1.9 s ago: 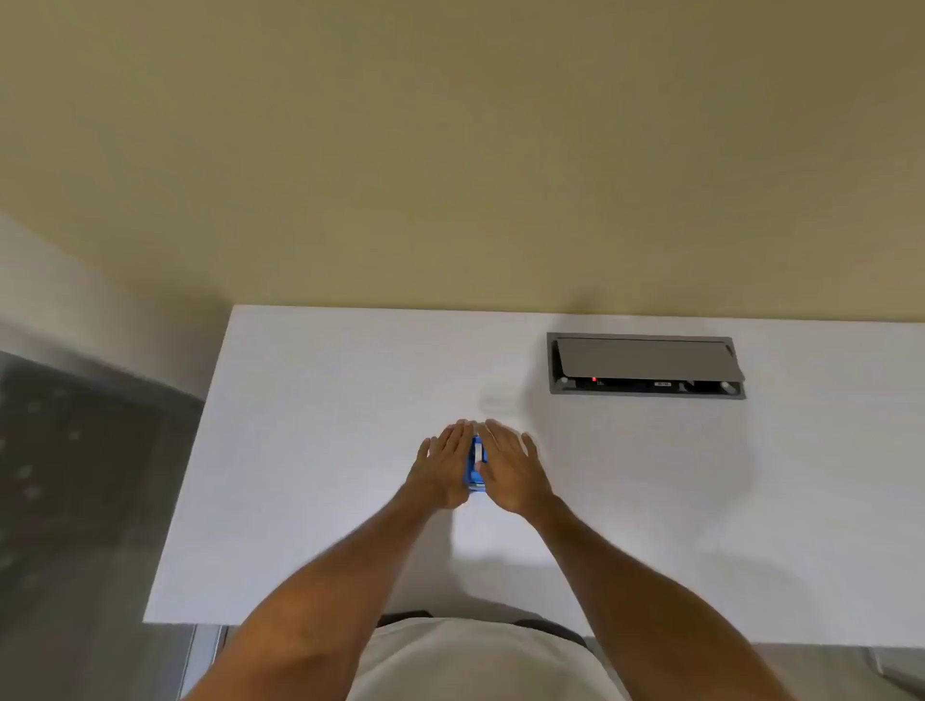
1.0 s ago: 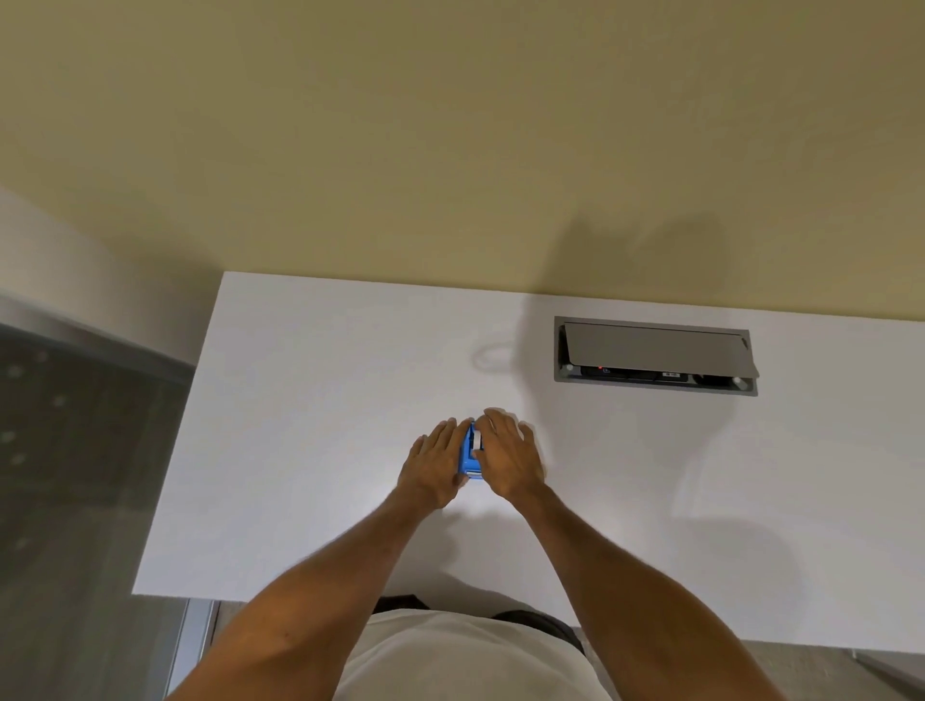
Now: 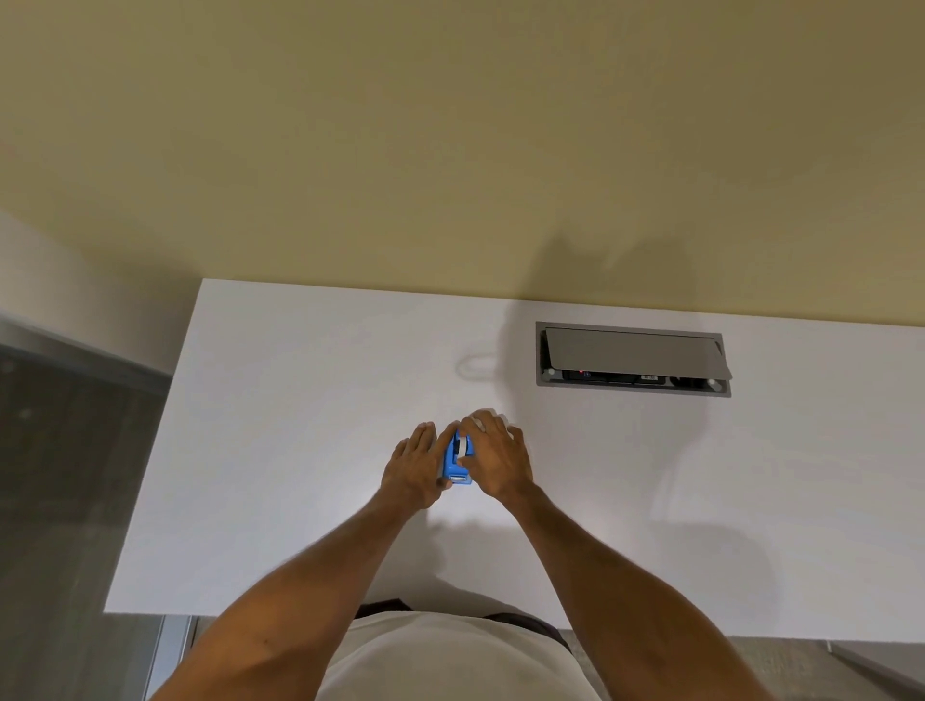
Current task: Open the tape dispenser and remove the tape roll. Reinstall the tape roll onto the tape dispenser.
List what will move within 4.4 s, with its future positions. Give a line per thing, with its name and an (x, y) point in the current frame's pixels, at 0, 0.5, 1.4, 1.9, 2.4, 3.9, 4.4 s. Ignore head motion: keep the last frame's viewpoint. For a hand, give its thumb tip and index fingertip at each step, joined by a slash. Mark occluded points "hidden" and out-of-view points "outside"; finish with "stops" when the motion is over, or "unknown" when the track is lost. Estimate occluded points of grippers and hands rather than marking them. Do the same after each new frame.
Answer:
left hand: (450, 480)/(446, 423) (454, 441)/(463, 434) (457, 430)/(467, 439) (454, 427)/(472, 435) (476, 431)/(481, 446) (383, 461)/(390, 436) (429, 451)/(439, 422)
right hand: (458, 458)/(463, 428) (465, 449)/(470, 428) (464, 447)/(462, 423) (465, 451)/(466, 429) (469, 453)/(466, 442) (472, 443)/(473, 435) (478, 443)/(483, 434)

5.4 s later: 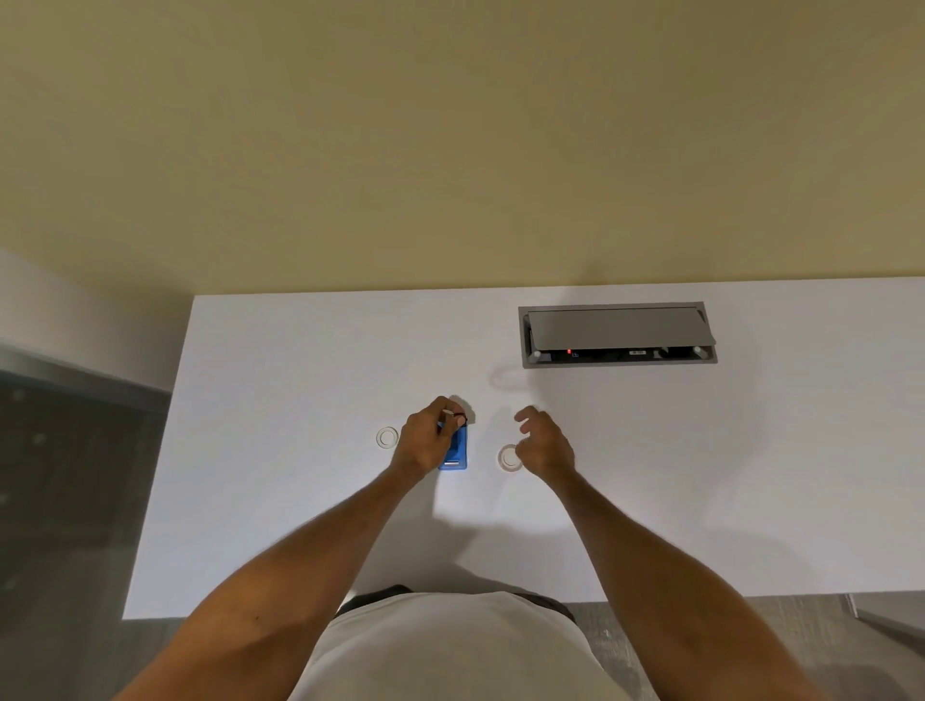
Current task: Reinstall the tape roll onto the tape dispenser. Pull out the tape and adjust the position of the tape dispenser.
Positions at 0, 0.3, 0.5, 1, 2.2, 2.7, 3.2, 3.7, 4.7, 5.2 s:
clear tape roll: (510, 458) (510, 458) (510, 458) (501, 447) (465, 417) (461, 415) (464, 412) (466, 411) (459, 414) (451, 428)
left hand: (458, 415)/(458, 416) (455, 422)/(453, 423) (453, 428)/(452, 427) (451, 422)/(452, 424) (441, 411)/(456, 408) (452, 411)/(453, 407) (451, 408)/(455, 401) (449, 411)/(458, 402) (445, 415)/(448, 410) (432, 438)/(443, 427)
right hand: (524, 451)/(518, 423) (505, 480)/(510, 440) (495, 478)/(511, 441) (493, 463)/(503, 441) (457, 432)/(465, 406) (456, 425)/(462, 399) (457, 426)/(466, 397) (457, 426)/(465, 397) (454, 429)/(456, 402) (450, 440)/(454, 418)

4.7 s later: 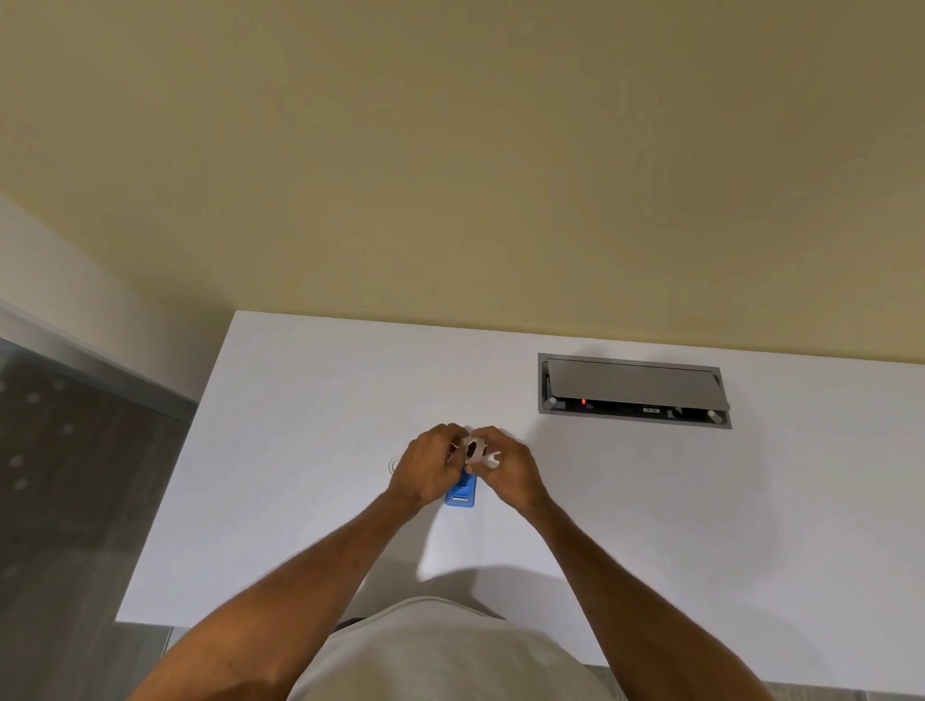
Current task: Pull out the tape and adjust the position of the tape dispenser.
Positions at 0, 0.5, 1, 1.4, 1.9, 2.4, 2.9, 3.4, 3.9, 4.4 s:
black tape spindle: (471, 448) (458, 463) (458, 464) (458, 461) (458, 462) (457, 464) hidden hidden hidden hidden
clear tape roll: (474, 449) (463, 463) stops
left hand: (460, 449)/(463, 444) (445, 470)/(456, 461) (437, 476)/(455, 462) (440, 476)/(456, 463) (441, 473)/(453, 460) (447, 471)/(455, 463) (456, 475)/(462, 456) (459, 481)/(466, 450) (467, 472)/(462, 452) (466, 467)/(462, 451)
right hand: (467, 464)/(472, 438) (461, 475)/(468, 453) stops

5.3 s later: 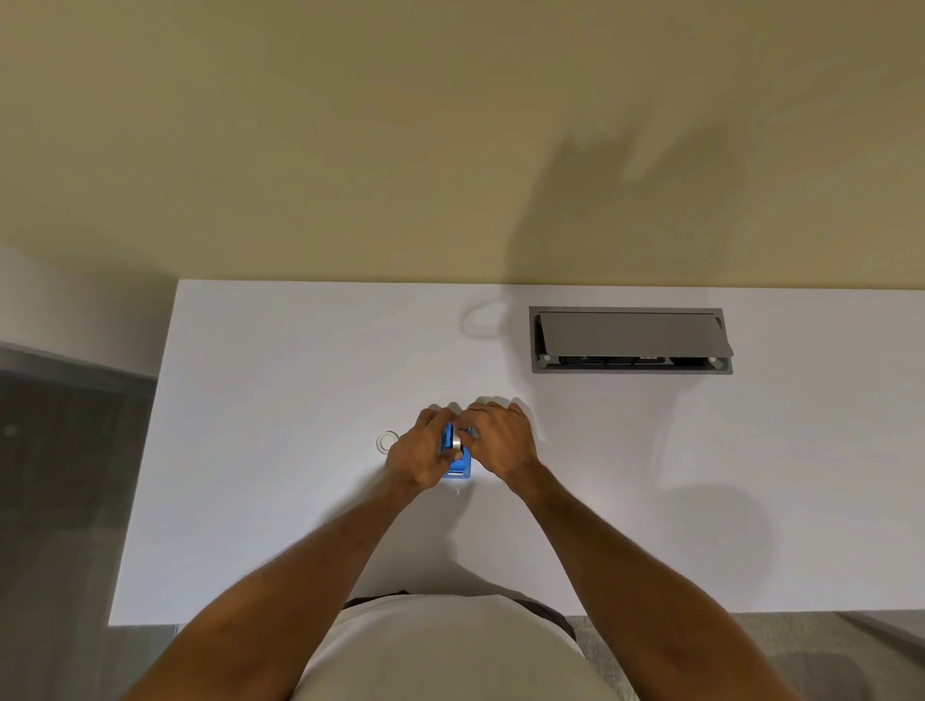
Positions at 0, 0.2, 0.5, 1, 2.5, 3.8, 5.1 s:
right hand: (456, 426)/(464, 423) (456, 428)/(465, 426) (455, 423)/(465, 427) (454, 423)/(465, 427) (459, 418)/(467, 427) (452, 427)/(459, 421) (449, 445)/(457, 422)

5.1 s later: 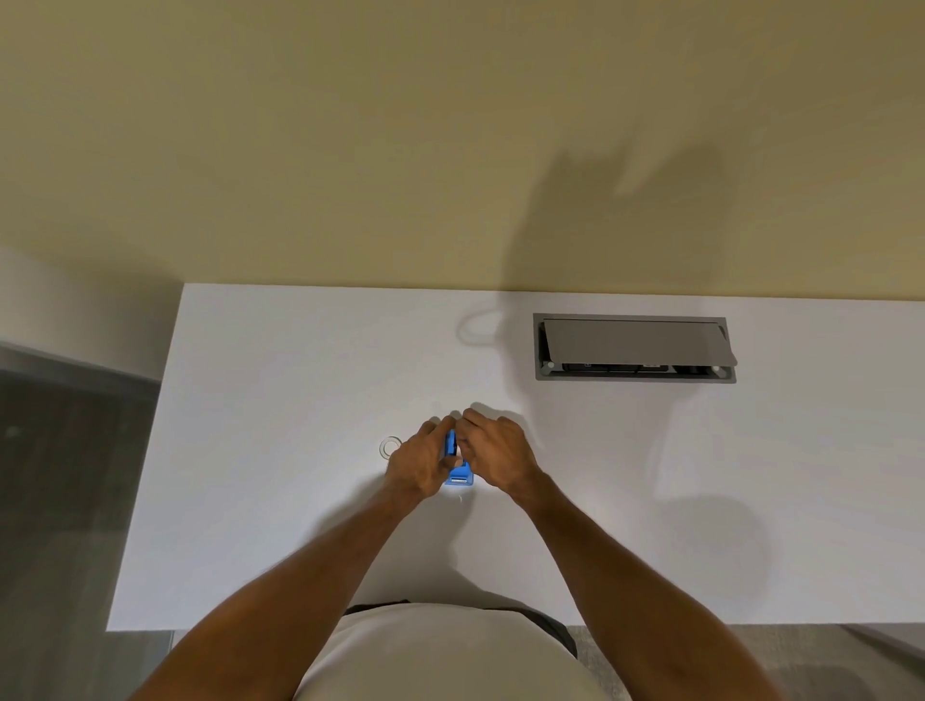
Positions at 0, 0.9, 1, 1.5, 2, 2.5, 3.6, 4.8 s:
left hand: (471, 448)/(449, 419) (459, 463)/(459, 432) (448, 467)/(458, 432) (448, 470)/(458, 437) (448, 478)/(459, 441) (453, 479)/(454, 432) (451, 488)/(453, 432) (449, 491)/(450, 431)
right hand: (453, 452)/(461, 429) (467, 438)/(473, 432) (477, 434)/(483, 436) (464, 439)/(453, 463) (456, 453)/(453, 467) (457, 460)/(456, 469) (461, 481)/(461, 485) (461, 494)/(460, 500)

